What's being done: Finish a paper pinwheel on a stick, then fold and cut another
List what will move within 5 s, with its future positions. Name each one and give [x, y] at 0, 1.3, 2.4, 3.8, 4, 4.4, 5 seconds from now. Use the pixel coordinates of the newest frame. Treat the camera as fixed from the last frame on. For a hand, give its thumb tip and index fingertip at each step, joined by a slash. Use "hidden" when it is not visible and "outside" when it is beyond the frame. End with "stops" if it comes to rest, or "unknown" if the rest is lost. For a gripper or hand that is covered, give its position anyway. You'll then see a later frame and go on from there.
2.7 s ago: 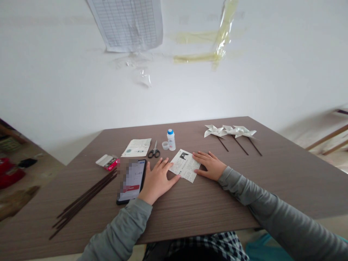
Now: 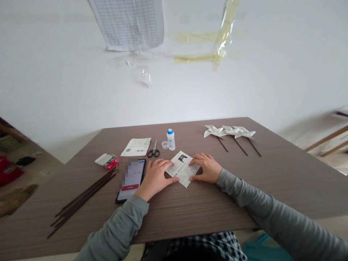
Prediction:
left hand: [177, 178]/[175, 165] [177, 174]/[176, 170] [171, 172]/[173, 171] [173, 174]/[178, 171] [174, 173]/[177, 171] [174, 173]/[180, 169] [174, 170]/[179, 166]
right hand: [188, 180]/[187, 167] [190, 179]/[187, 169] [192, 174]/[192, 174] [190, 174]/[184, 169] [191, 173]/[184, 171] stops

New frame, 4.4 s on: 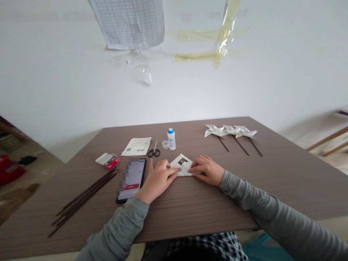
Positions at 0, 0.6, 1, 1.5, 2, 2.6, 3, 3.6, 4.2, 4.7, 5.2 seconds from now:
left hand: [174, 173]/[181, 169] [174, 170]/[180, 166] [173, 170]/[179, 167] [174, 168]/[178, 165] [174, 171]/[179, 166] [173, 168]/[177, 163] [171, 167]/[176, 165] [171, 166]/[174, 164] [170, 166]/[175, 162] [172, 167]/[175, 167] [172, 168]/[181, 163]
right hand: [191, 174]/[186, 173] [191, 171]/[186, 171] [192, 168]/[186, 168] [191, 169]/[187, 169] [191, 166]/[187, 165] stops

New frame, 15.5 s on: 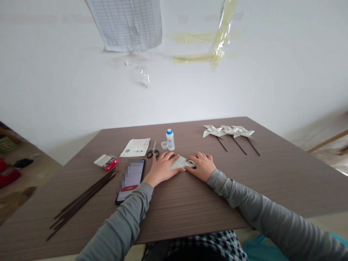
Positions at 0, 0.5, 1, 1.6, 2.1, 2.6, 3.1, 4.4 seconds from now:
right hand: [185, 166]/[185, 161] [185, 168]/[185, 161] [191, 167]/[188, 158] [196, 167]/[191, 158] [201, 167]/[192, 160] [188, 168]/[187, 161] [186, 170]/[186, 158] [185, 169]/[186, 155]

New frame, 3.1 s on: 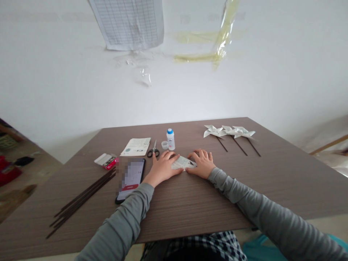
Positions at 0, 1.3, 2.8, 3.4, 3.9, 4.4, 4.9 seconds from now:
left hand: [183, 170]/[181, 157] [182, 170]/[180, 157] [182, 170]/[180, 158] [181, 171]/[179, 154] [172, 172]/[174, 155] [164, 173]/[168, 157] [160, 174]/[162, 159]

